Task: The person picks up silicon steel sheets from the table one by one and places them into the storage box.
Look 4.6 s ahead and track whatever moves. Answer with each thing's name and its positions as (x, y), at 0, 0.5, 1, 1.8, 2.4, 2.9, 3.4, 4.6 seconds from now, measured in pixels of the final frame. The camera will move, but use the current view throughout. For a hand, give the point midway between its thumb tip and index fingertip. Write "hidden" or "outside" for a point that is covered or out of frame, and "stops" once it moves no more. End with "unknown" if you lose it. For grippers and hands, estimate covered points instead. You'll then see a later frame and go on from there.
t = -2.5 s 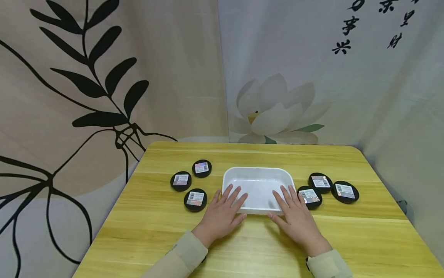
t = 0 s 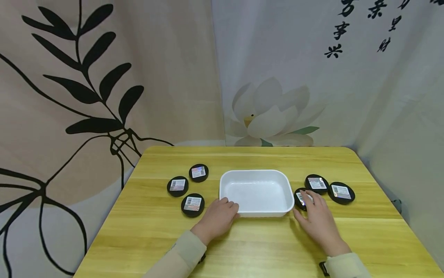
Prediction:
right hand: (293, 200) (299, 198) stops

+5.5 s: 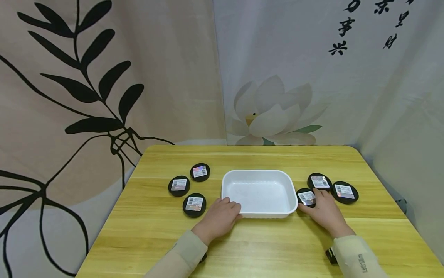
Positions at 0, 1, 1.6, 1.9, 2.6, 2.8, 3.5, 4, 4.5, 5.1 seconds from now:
black round disc with white label: (307, 199) (307, 201) (308, 202) (308, 200) (310, 196) (310, 195) (306, 187) (302, 185) (299, 182) (297, 182)
right hand: (301, 196) (300, 198) (302, 199) (302, 198) (304, 194) (304, 192) (300, 185) (297, 181) (294, 179) (291, 180)

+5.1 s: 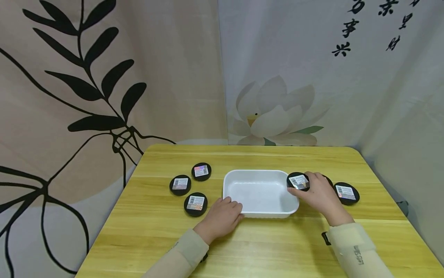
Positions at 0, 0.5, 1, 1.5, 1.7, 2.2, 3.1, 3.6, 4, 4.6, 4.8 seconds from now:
black round disc with white label: (298, 183) (297, 183) (294, 183) (292, 182) (290, 182) (286, 182) (281, 182) (277, 183) (276, 184) (273, 183) (271, 182)
right hand: (292, 180) (290, 182) (289, 182) (286, 181) (284, 181) (280, 180) (275, 181) (271, 183) (270, 183) (266, 182) (265, 182)

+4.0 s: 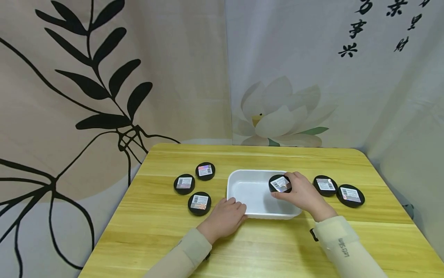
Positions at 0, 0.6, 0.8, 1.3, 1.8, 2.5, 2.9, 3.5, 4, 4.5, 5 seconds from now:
black round disc with white label: (280, 185) (277, 184) (275, 183) (270, 182) (264, 182) (259, 184) (256, 184) (253, 183) (250, 181) (247, 181) (244, 182)
right hand: (274, 184) (271, 183) (269, 182) (264, 182) (258, 182) (252, 185) (250, 184) (247, 184) (244, 182) (241, 182) (239, 183)

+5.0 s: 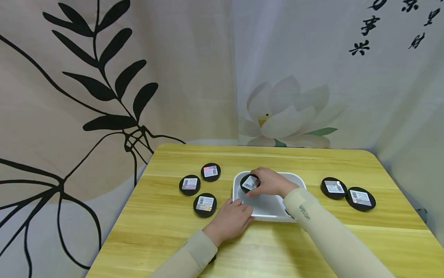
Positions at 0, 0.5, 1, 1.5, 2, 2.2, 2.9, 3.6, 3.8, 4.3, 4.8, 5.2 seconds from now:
black round disc with white label: (250, 184) (249, 186) (245, 187) (245, 191) (246, 191) stops
right hand: (245, 185) (242, 189) (239, 190) (240, 194) (241, 194) (242, 195) (243, 195) (242, 193) (241, 192) (246, 188) (248, 186) (252, 184)

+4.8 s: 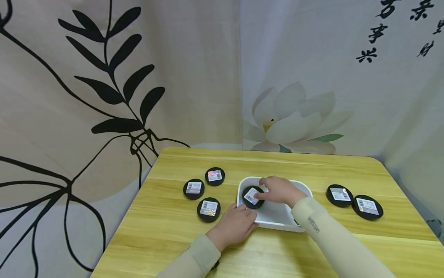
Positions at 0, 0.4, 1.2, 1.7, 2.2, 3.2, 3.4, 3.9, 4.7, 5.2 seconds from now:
right hand: (253, 191) (256, 189) (264, 189) (273, 190) (282, 195) (296, 199) (298, 200) (303, 200) (316, 199) (325, 198)

